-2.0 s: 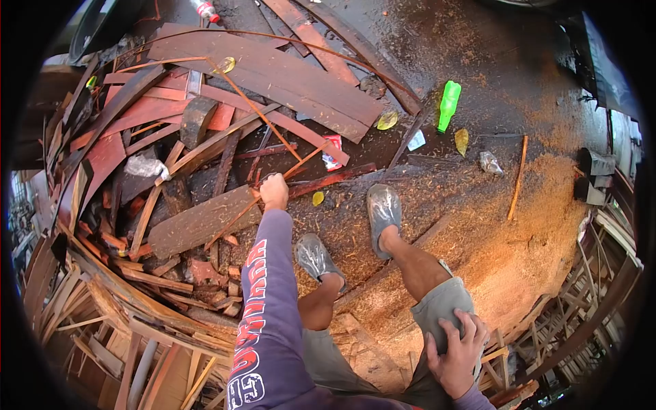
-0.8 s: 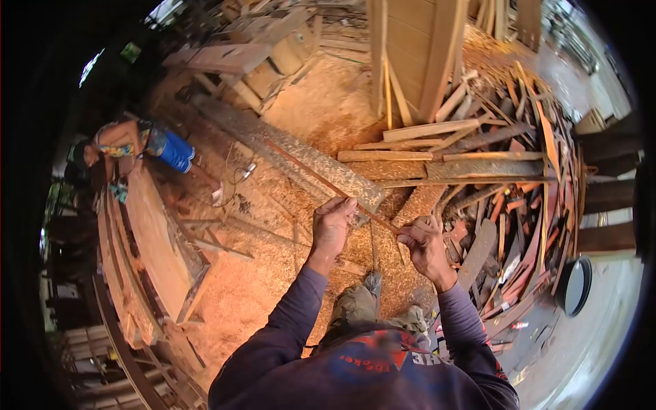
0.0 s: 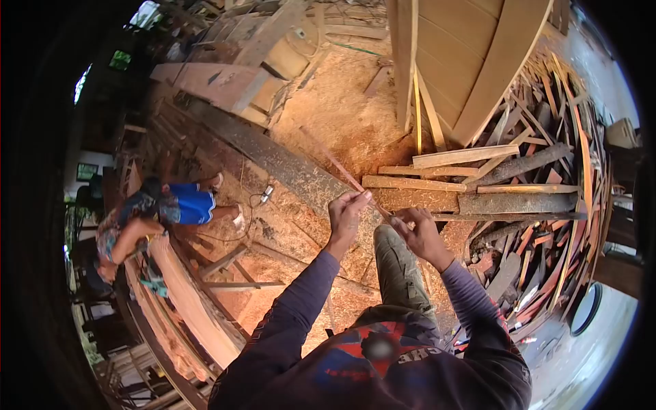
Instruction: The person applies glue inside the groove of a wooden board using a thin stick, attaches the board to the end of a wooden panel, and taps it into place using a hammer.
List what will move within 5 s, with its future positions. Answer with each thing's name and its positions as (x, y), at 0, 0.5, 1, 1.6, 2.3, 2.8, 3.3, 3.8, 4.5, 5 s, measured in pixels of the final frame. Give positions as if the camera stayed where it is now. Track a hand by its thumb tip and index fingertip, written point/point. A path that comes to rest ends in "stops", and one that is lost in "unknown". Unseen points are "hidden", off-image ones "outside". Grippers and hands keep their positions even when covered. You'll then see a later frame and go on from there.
thin wooden glue stick: (338, 165) (319, 50) (314, 8) outside outside outside outside outside outside outside
left hand: (368, 194)/(369, 193) (354, 64)/(357, 70) (346, 19)/(346, 24) outside outside outside outside outside outside outside
right hand: (396, 223)/(401, 216) (381, 80)/(385, 74) (353, 24)/(354, 24) outside outside outside outside outside outside outside

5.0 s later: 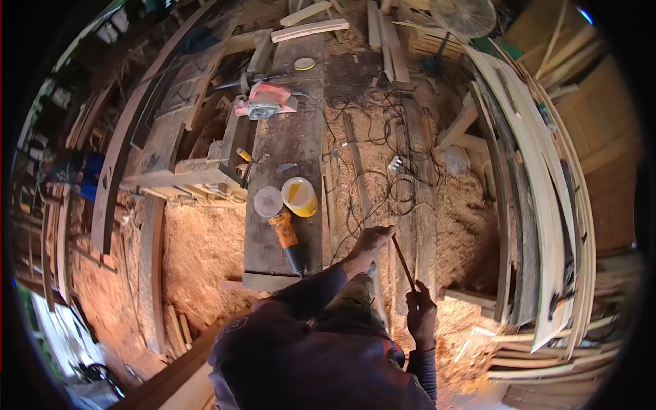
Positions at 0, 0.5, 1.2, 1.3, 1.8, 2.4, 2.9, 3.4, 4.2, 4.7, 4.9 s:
thin wooden glue stick: (404, 263) (431, 204) (369, 76) (366, 55) (359, 34) (339, 14) outside outside (334, 3) (325, 3) (326, 5)
yellow glue tub: (299, 197) (299, 197) (327, 118) (334, 90) (347, 41) (319, 31) (293, 49) stops
left hand: (393, 229)/(393, 232) (279, 209)/(301, 190) (314, 115)/(317, 112) (324, 84)/(326, 84) (340, 33)/(344, 36) (310, 25)/(314, 27) (288, 44)/(291, 42) (291, 37)/(287, 24) (294, 32)/(289, 36) stops
right hand: (413, 294)/(417, 283) (446, 220)/(445, 220) (395, 66)/(388, 65) (389, 49)/(382, 47) (367, 31)/(367, 34) (353, 9)/(353, 12) outside outside outside/(342, 0) outside outside

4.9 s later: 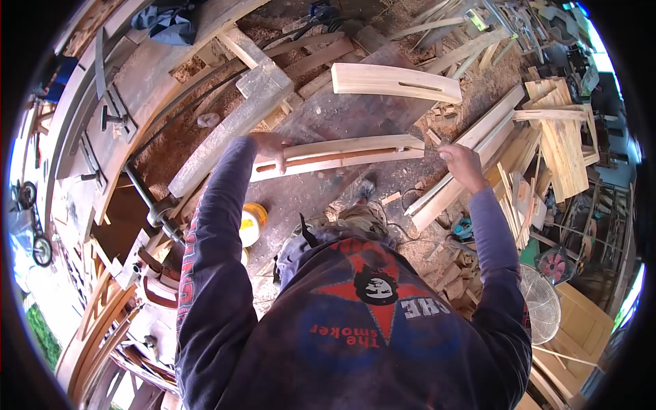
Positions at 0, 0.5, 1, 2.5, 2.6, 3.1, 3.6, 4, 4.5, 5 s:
thin wooden glue stick: (420, 150) (402, 160) (406, 155) hidden (239, 229) (251, 209) (386, 147) (406, 129) (407, 138) (398, 150)
yellow glue tub: (251, 223) (251, 223) (251, 223) (249, 223) (251, 221) (239, 229) (219, 230) stops
wooden board with long edge groove: (338, 153) (338, 155) (333, 156) (318, 162) (318, 162) (318, 162) (318, 162) (318, 162) (336, 159) (335, 151)
left hand: (278, 173)/(294, 151) (279, 173)/(290, 145) (279, 173)/(288, 153) (264, 227)/(226, 236) (268, 227)/(227, 233) (258, 230)/(219, 234) (237, 237)/(207, 237) (273, 207)/(246, 191) (270, 193)/(259, 179) (284, 175)/(269, 150)
right hand: (444, 154)/(442, 151) (427, 171)/(424, 166) (428, 168)/(422, 163) (231, 233)/(229, 226) (232, 224)/(229, 216) (266, 182)/(272, 177) (417, 149)/(416, 152) (432, 122)/(434, 125) (431, 137)/(430, 138) (425, 153)/(425, 152)

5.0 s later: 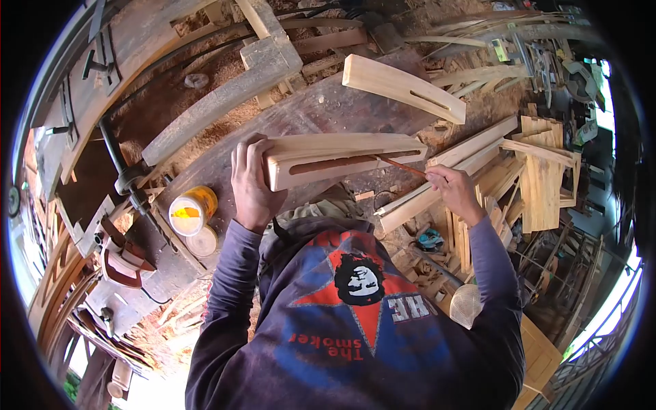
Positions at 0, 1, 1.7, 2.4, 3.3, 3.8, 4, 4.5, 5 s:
thin wooden glue stick: (402, 166) (425, 183) (409, 158) (364, 161) (319, 149) (307, 163) (299, 173) (289, 216) (267, 272)
wooden board with long edge groove: (343, 158) (361, 180) (297, 229) (227, 252) (245, 246) (204, 250) (187, 255) (190, 264) (191, 281)
left hand: (281, 171)/(271, 142) (313, 183)/(311, 156) (183, 254)/(145, 227) (169, 322)/(123, 306) (169, 301)/(117, 271) (198, 321)/(123, 280) (185, 301)/(123, 277) (188, 299)/(131, 291) (189, 311)/(133, 297)
right hand: (429, 177)/(428, 174) (447, 187)/(446, 183) (427, 180)/(423, 175) (402, 167)/(397, 165) (338, 153)/(336, 149) (331, 167)/(328, 159) (331, 178)/(328, 170) (339, 223)/(332, 212) (355, 265)/(329, 250)

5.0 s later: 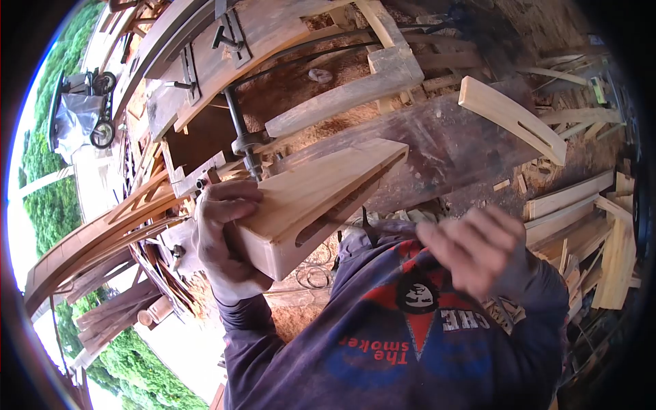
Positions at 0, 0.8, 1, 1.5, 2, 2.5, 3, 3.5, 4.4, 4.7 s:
thin wooden glue stick: (371, 228) (422, 161) (428, 155) (496, 103) (296, 193) (296, 191) (295, 190) (433, 178) (485, 113) (473, 116)
wooden board with long edge groove: (318, 200) (307, 214) (312, 238) (346, 278) (394, 179) (373, 191) (385, 181) (389, 182) (399, 183) (397, 183)
left hand: (292, 239)/(248, 209) (280, 251)/(246, 208) (286, 285)/(254, 262) (352, 331)/(324, 325) (353, 226)/(337, 214) (346, 231)/(327, 211) (349, 229)/(329, 203) (348, 224)/(338, 207) (356, 232)/(341, 210) (351, 231)/(340, 210)
right hand: (444, 244)/(428, 222) (448, 167)/(441, 161) (459, 152)/(455, 150) (515, 112)/(512, 103) (329, 178)/(319, 177) (289, 188)/(289, 184) (301, 171)/(302, 167) (470, 188)/(472, 180) (507, 110)/(508, 105) (492, 111)/(492, 105)

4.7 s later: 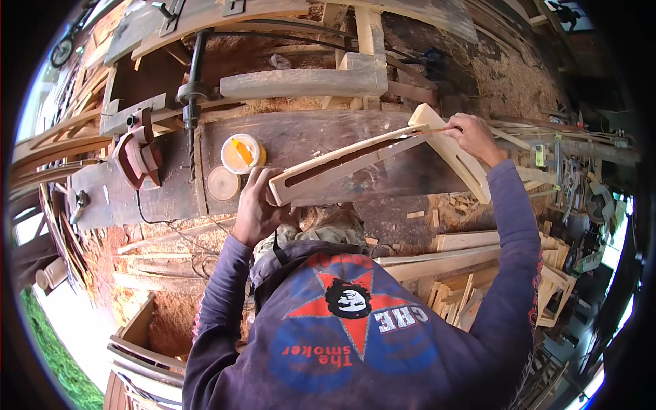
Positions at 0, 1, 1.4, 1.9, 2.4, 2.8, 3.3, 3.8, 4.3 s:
thin wooden glue stick: (428, 131) (365, 153) (332, 169) (223, 157) (236, 162) (244, 148) (382, 152) (356, 160) (338, 162)
wooden board with long edge groove: (348, 162) (336, 164) (336, 165) (317, 190) (314, 185) (322, 185) (328, 168) (334, 165) (333, 165)
left hand: (287, 201)/(282, 174) (283, 199)/(280, 166) (284, 201)/(278, 170) (285, 232)/(277, 202) (283, 221)/(272, 196) (281, 225)/(273, 198) (275, 209)/(270, 182) (283, 205)/(276, 177) (284, 203)/(277, 176)
right hand: (448, 132)/(449, 127) (397, 143)/(400, 140) (392, 169)/(390, 165) (240, 152)/(241, 146) (233, 145)/(236, 141) (261, 123)/(265, 119) (425, 152)/(425, 150) (397, 156)/(398, 152) (391, 163)/(395, 163)

